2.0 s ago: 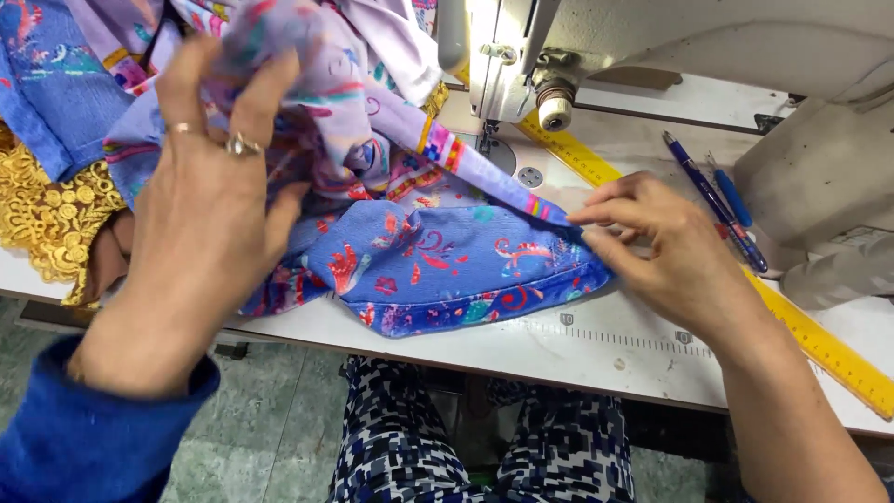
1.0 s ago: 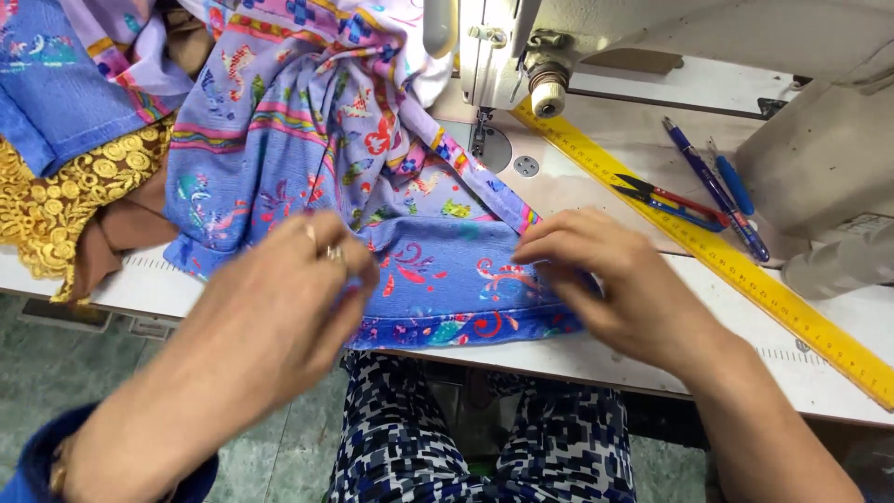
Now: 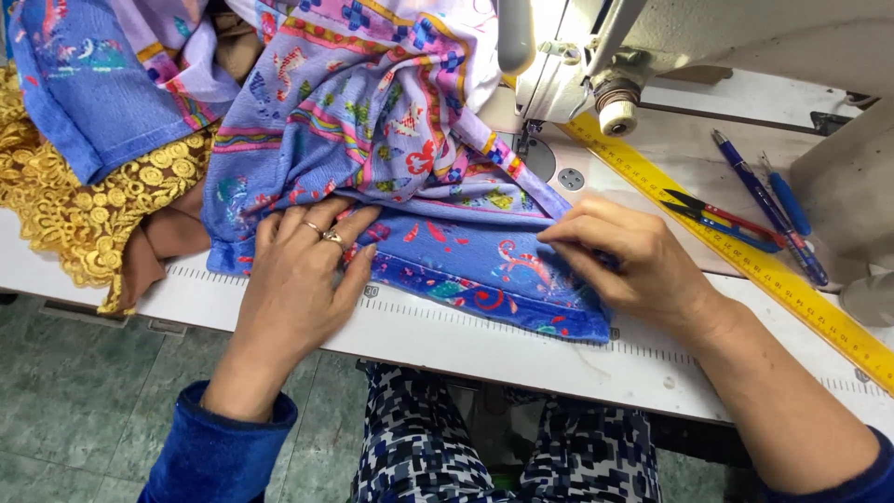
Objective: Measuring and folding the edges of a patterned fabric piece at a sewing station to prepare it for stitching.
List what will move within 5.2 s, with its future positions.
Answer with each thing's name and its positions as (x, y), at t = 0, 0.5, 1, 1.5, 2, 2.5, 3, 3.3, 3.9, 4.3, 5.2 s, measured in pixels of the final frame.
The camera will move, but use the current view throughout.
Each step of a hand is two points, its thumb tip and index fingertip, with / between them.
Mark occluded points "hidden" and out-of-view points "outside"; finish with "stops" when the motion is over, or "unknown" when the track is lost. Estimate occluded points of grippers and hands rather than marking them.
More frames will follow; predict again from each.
blue and lilac patterned fabric garment: (384, 168) (384, 161) (376, 174) (380, 178) (382, 176) (386, 177) (404, 187) (406, 189) (407, 189) (406, 188) (399, 190)
left hand: (371, 252)/(377, 211) (367, 249)/(371, 210) (363, 248)/(368, 212) (369, 251)/(375, 215) (371, 251)/(377, 217) (377, 249)/(377, 217) (563, 384)/(572, 338) (572, 379)/(571, 341) stops
right hand: (554, 247)/(542, 241) (561, 238)/(557, 238) (550, 243)/(551, 248) (552, 248)/(557, 249) (551, 246)/(557, 249) (578, 251)/(574, 250) (662, 353)/(624, 338) (659, 354)/(620, 341) (661, 356)/(622, 341) (659, 354)/(622, 339) (653, 352)/(619, 339)

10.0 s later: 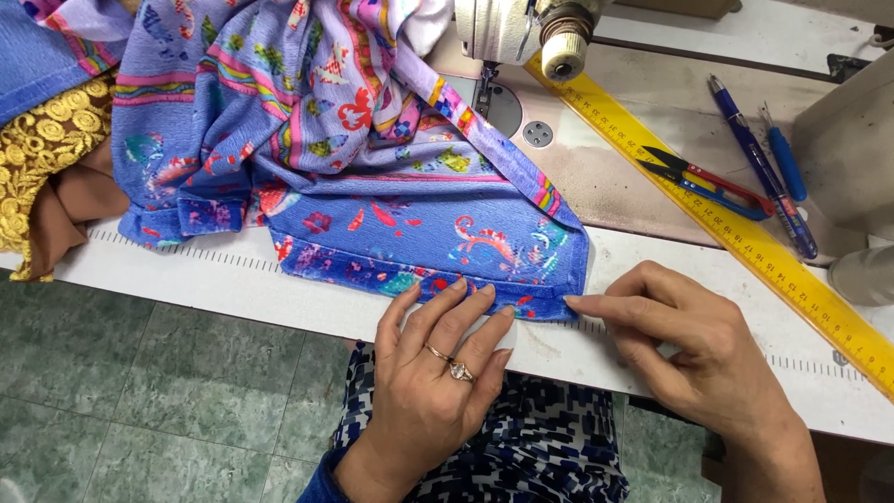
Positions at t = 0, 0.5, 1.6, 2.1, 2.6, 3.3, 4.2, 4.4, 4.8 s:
blue and lilac patterned fabric garment: (327, 141) (329, 140) (325, 141) (326, 140) (329, 139) (327, 119) stops
left hand: (507, 347)/(511, 314) (507, 347)/(511, 314) (491, 327)/(493, 308) (520, 333)/(523, 304) (555, 328)/(550, 294) (517, 261)/(522, 265) (521, 272)/(518, 272) (520, 274)/(520, 270) (509, 267)/(523, 260)
right hand: (610, 329)/(569, 300) (613, 329)/(569, 309) (614, 323)/(578, 301) (610, 326)/(588, 322) (580, 317)/(586, 308) (536, 267)/(528, 247) (539, 267)/(537, 255) (532, 276)/(534, 264) (538, 268)/(538, 270)

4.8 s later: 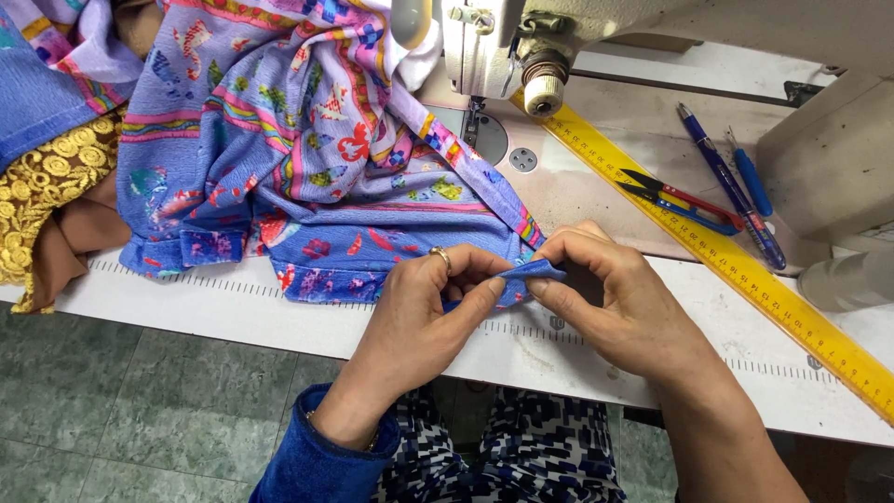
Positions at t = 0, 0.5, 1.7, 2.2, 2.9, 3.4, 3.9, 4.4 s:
right hand: (528, 285)/(528, 286) (529, 286)/(529, 287) (529, 287)/(527, 286) (530, 289)/(527, 285) (530, 290)/(525, 282) (528, 289)/(530, 289) (534, 286)/(526, 266) (538, 281)/(529, 271)

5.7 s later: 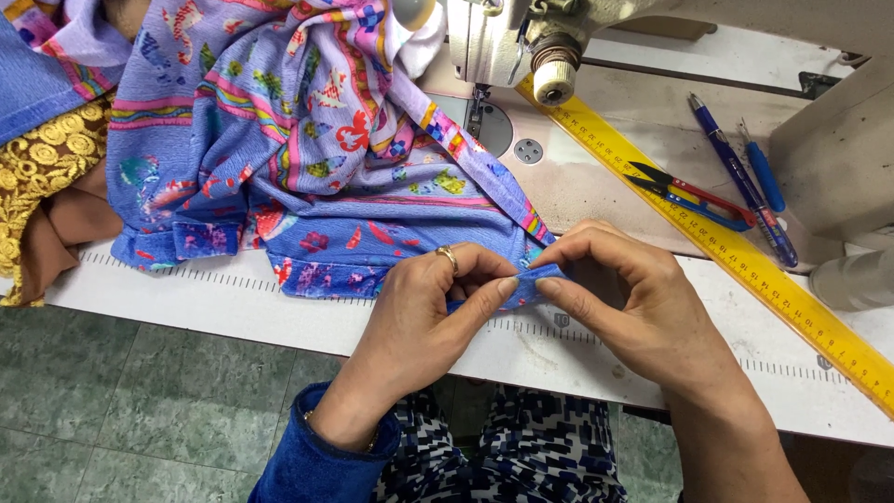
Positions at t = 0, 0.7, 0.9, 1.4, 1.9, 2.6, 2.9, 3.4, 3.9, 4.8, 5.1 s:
blue and lilac patterned fabric garment: (326, 147) (312, 153) (311, 160) (315, 164) (312, 167) (298, 173) (332, 165) (339, 99) (315, 132) (303, 142) (312, 154)
left hand: (513, 285)/(517, 284) (392, 315)/(377, 284) (310, 299)/(321, 271) (294, 287)/(286, 253) (303, 250)/(314, 255) (171, 314)/(195, 286) (243, 247)/(198, 110) outside (210, 187)/(201, 165) (329, 248)/(329, 209) (292, 235)/(299, 201)
right hand: (539, 286)/(537, 274) (573, 261)/(570, 239) (597, 275)/(592, 249) (601, 338)/(560, 316) (577, 328)/(544, 328) (611, 304)/(593, 323) (610, 297)/(593, 314) (620, 285)/(602, 302) (569, 300)/(538, 291) (472, 312)/(451, 288) (566, 344)/(541, 319)

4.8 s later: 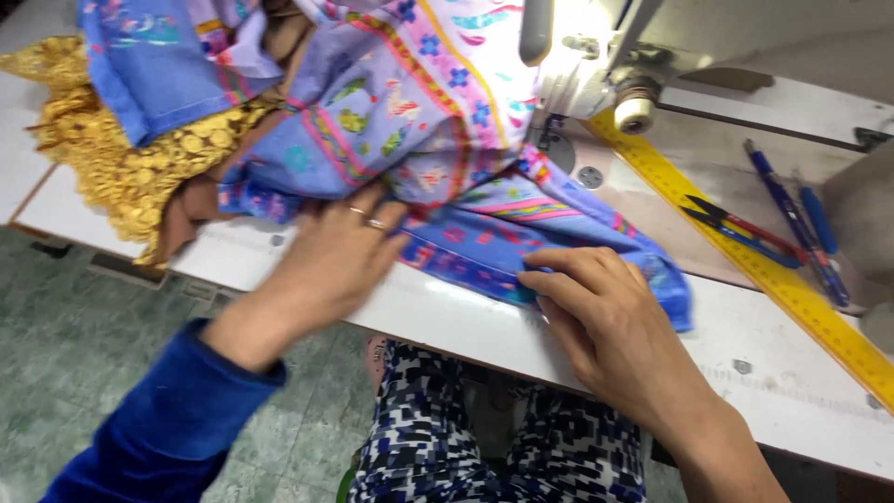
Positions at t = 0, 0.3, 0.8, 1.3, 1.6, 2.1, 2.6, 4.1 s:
blue and lilac patterned fabric garment: (405, 147) (413, 157) (412, 168) (419, 166) (414, 154) (427, 146) (426, 144) (422, 157)
left hand: (406, 241)/(407, 209) (376, 226)/(384, 199) (528, 357)/(550, 310) (507, 340)/(531, 303) (468, 318)/(488, 288) (517, 337)/(535, 325) (528, 341)/(546, 328) (555, 317)/(573, 290)
right hand: (537, 303)/(519, 281) (621, 340)/(599, 316) (674, 354)/(643, 332) (705, 337)/(680, 321) (810, 287)/(779, 274) outside/(866, 256) (837, 241)/(808, 224) (605, 330)/(595, 315)

